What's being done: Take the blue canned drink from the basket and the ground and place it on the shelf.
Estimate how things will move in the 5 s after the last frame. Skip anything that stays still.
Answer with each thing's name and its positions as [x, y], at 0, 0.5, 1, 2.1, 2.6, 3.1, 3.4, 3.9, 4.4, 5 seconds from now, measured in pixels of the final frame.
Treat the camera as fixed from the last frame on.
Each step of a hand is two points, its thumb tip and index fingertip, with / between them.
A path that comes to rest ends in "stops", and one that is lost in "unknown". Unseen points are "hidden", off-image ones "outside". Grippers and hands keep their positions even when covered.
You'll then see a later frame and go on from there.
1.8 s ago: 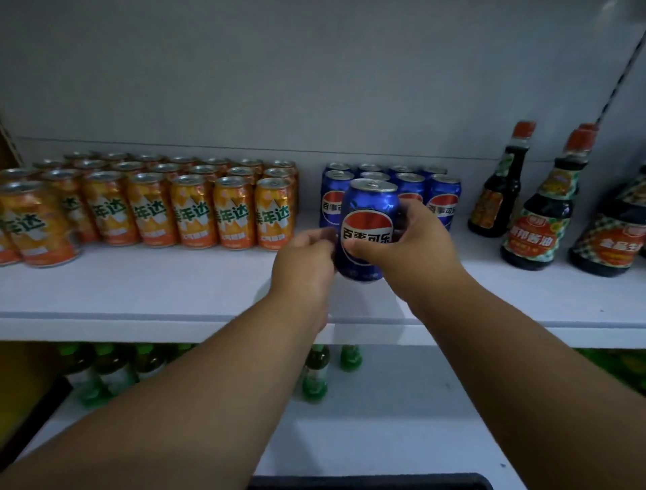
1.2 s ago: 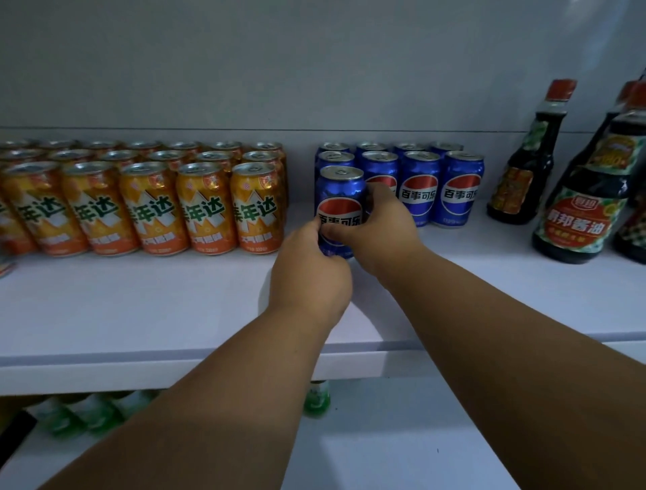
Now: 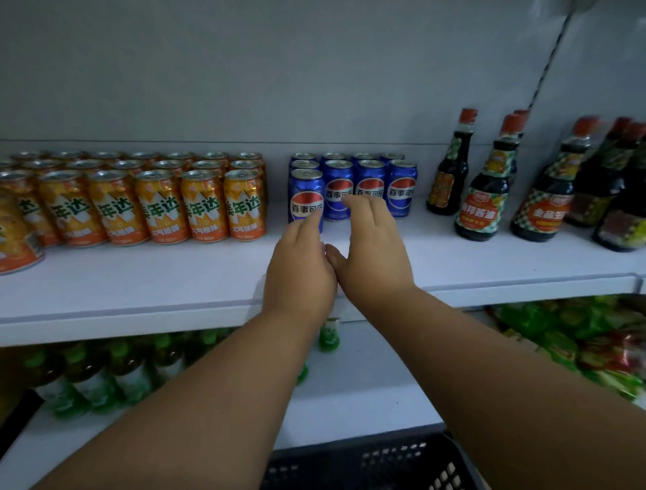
blue Pepsi can: hidden outside outside outside outside [566, 472] [424, 403] [366, 242] [361, 206] [345, 203]
left hand: [322, 245]/[320, 204] [554, 384]/[571, 315] outside outside outside/[589, 468] outside/[526, 447] [484, 478]/[413, 386] [393, 300]/[360, 250] [337, 254]/[299, 213] [342, 253]/[301, 207]
right hand: [328, 248]/[344, 200] [572, 386]/[604, 317] outside outside outside/[617, 471] [578, 485]/[550, 404] [439, 470]/[442, 343] [330, 285]/[369, 231] [341, 222]/[363, 196] [327, 215]/[352, 197]

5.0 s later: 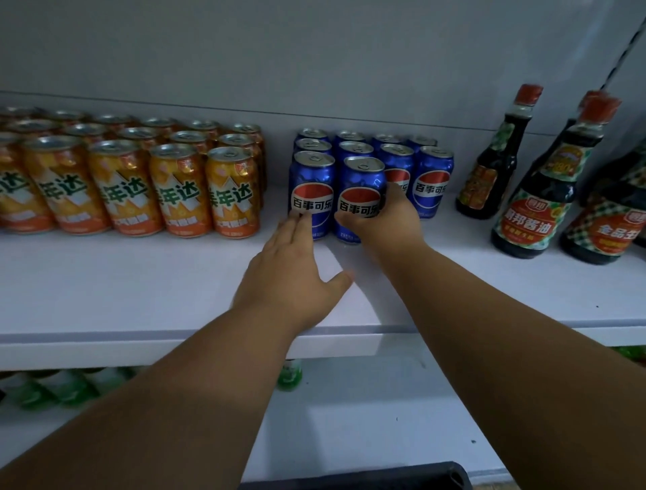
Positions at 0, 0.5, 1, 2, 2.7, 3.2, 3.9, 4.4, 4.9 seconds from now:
left hand: [352, 266]/[304, 201] [354, 268]/[304, 203] [376, 301]/[363, 233] outside outside outside/[554, 488] outside outside outside
right hand: [336, 213]/[369, 190] [334, 211]/[368, 191] [391, 307]/[438, 233] outside outside outside outside unknown

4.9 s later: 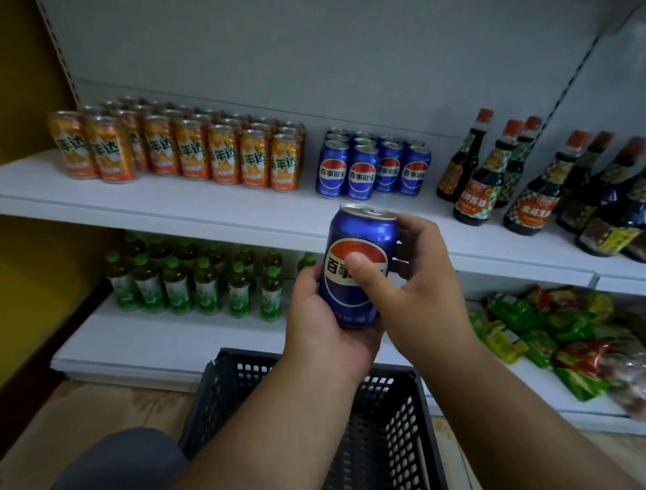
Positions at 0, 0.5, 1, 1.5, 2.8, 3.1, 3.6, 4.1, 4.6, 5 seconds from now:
blue Pepsi can: [357, 266] [377, 200] [400, 185] [392, 179] stops
blue Pepsi can: [528, 444] [528, 444] [528, 444] [528, 444] [528, 444] [528, 444] [528, 444] [536, 439] [519, 439] [513, 442]
left hand: [330, 259]/[363, 252] [357, 207]/[382, 202] [359, 196]/[358, 182] [374, 209]/[362, 184] [454, 265]/[489, 221] [562, 360]/[610, 323] [580, 441]/[614, 422] [538, 446]/[553, 432] [517, 437]/[526, 423] [507, 432]/[514, 417]
right hand: [347, 266]/[381, 220] [357, 221]/[390, 185] [385, 192]/[410, 179] [380, 188]/[399, 177] [461, 265]/[494, 225] [566, 358]/[603, 320] [574, 444]/[592, 430] [515, 448]/[530, 447] [498, 452]/[503, 449] [496, 448]/[497, 440]

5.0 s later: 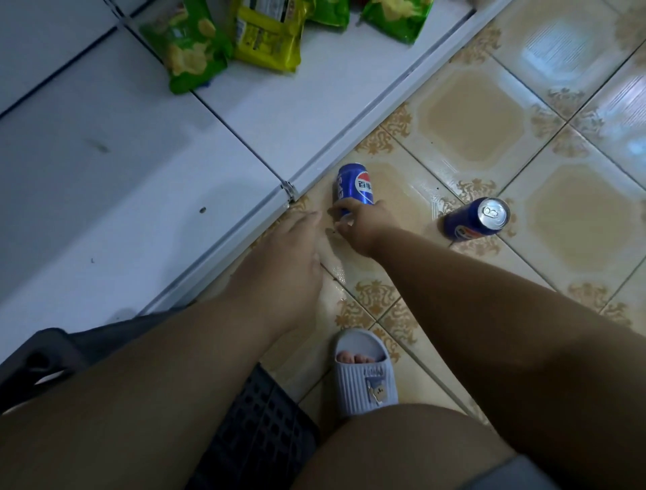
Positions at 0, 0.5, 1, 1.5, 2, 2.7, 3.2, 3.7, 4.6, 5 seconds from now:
blue Pepsi can: [354, 191] [322, 172] hidden hidden hidden hidden hidden hidden hidden hidden
left hand: [313, 246]/[317, 199] [258, 219]/[256, 166] unknown
right hand: [338, 222]/[337, 205] [334, 246]/[304, 209] unknown

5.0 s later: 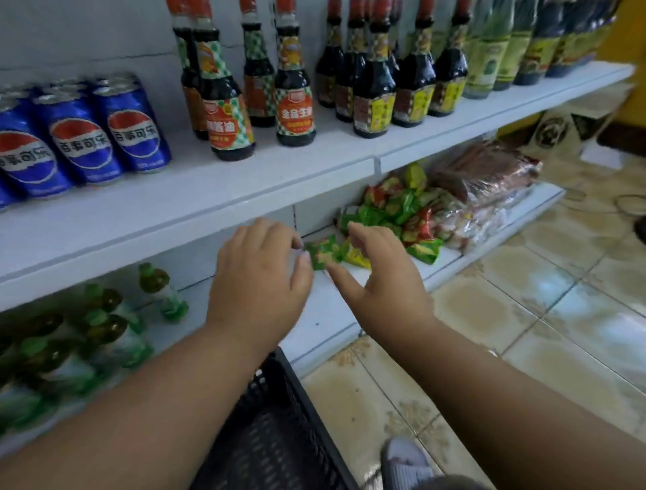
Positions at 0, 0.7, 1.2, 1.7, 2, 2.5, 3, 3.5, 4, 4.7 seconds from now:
blue Pepsi can: [486, 365] [486, 365] [474, 368] [448, 365] [401, 338] [135, 433] outside outside [2, 189] [0, 179]
left hand: [298, 256]/[292, 252] [472, 354]/[468, 345] [495, 371]/[489, 352] [467, 365]/[463, 339] [404, 378]/[397, 317] outside outside outside outside outside
right hand: [329, 263]/[347, 223] [461, 351]/[474, 339] [485, 371]/[482, 355] [472, 368]/[479, 348] [452, 344]/[458, 317] [99, 449]/[107, 403] outside outside outside outside

